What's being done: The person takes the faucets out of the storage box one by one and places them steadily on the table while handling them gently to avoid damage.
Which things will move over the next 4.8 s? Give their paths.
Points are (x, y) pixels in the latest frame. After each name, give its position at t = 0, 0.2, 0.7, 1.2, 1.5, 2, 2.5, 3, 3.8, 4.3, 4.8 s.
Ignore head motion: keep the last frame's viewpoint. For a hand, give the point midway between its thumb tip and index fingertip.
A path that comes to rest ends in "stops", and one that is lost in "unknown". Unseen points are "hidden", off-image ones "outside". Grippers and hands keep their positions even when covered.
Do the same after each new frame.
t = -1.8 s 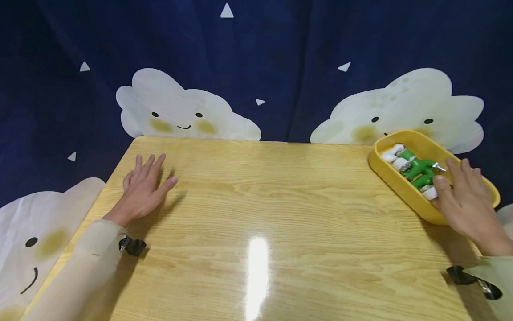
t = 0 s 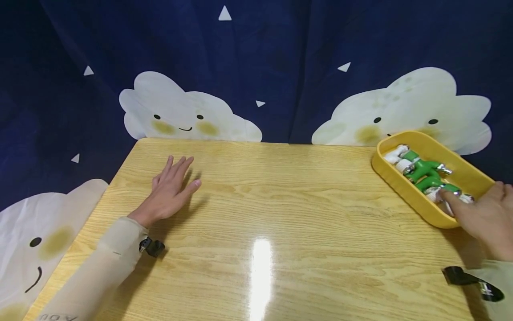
yellow plastic storage box: (434, 178) (434, 178) (430, 178) (425, 180) (420, 181) (410, 183) (397, 185) (381, 187) (355, 193) (343, 195) (332, 194)
white plastic faucet: (446, 202) (446, 202) (445, 201) (443, 201) (439, 201) (433, 203) (420, 204) (405, 205) (380, 209) (369, 210) (358, 209)
left hand: (198, 169) (203, 168) (220, 168) unknown
right hand: (481, 189) (478, 190) (478, 191) (475, 193) (469, 190) (461, 185) (445, 183) (424, 182) (396, 185) (382, 184) (370, 182)

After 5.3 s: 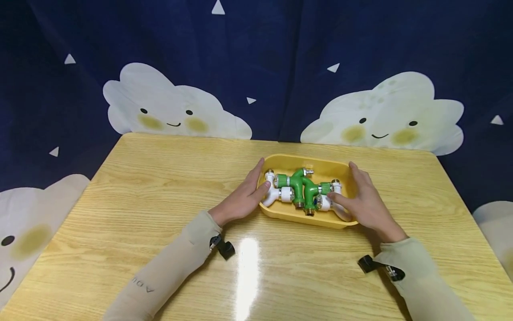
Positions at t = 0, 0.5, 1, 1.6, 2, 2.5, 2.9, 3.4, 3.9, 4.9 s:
yellow plastic storage box: (308, 190) (292, 189) (274, 188) (256, 189) (251, 190) (246, 190) (241, 192) (239, 191) (231, 189) (229, 192)
white plastic faucet: (333, 202) (318, 199) (301, 198) (285, 198) (282, 199) (276, 201) (273, 201) (270, 202) (263, 200) (262, 201)
left hand: (268, 169) (253, 171) (234, 172) (217, 173) unknown

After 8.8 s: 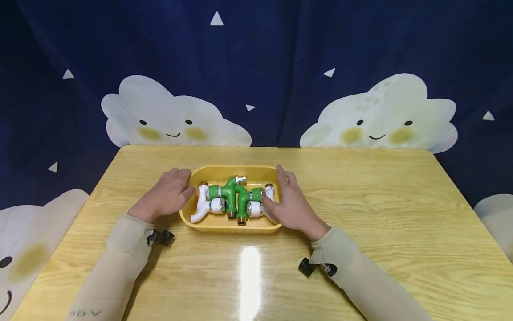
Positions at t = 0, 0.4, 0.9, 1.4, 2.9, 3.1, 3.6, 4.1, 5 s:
right hand: (273, 180) (273, 180) (273, 180) (273, 179) (275, 175) (274, 175) (269, 181) (265, 187) (261, 200)

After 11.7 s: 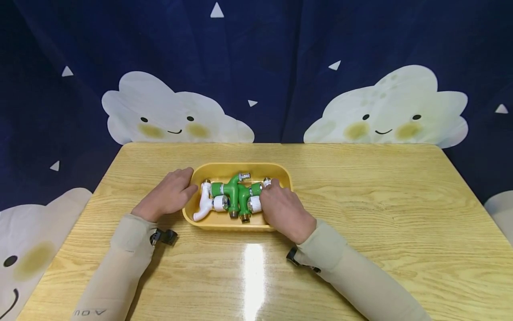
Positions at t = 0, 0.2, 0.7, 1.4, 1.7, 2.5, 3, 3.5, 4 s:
right hand: (273, 202) (273, 202) (274, 206) (275, 200) (276, 200) (272, 191) (266, 192) (268, 195) (268, 198)

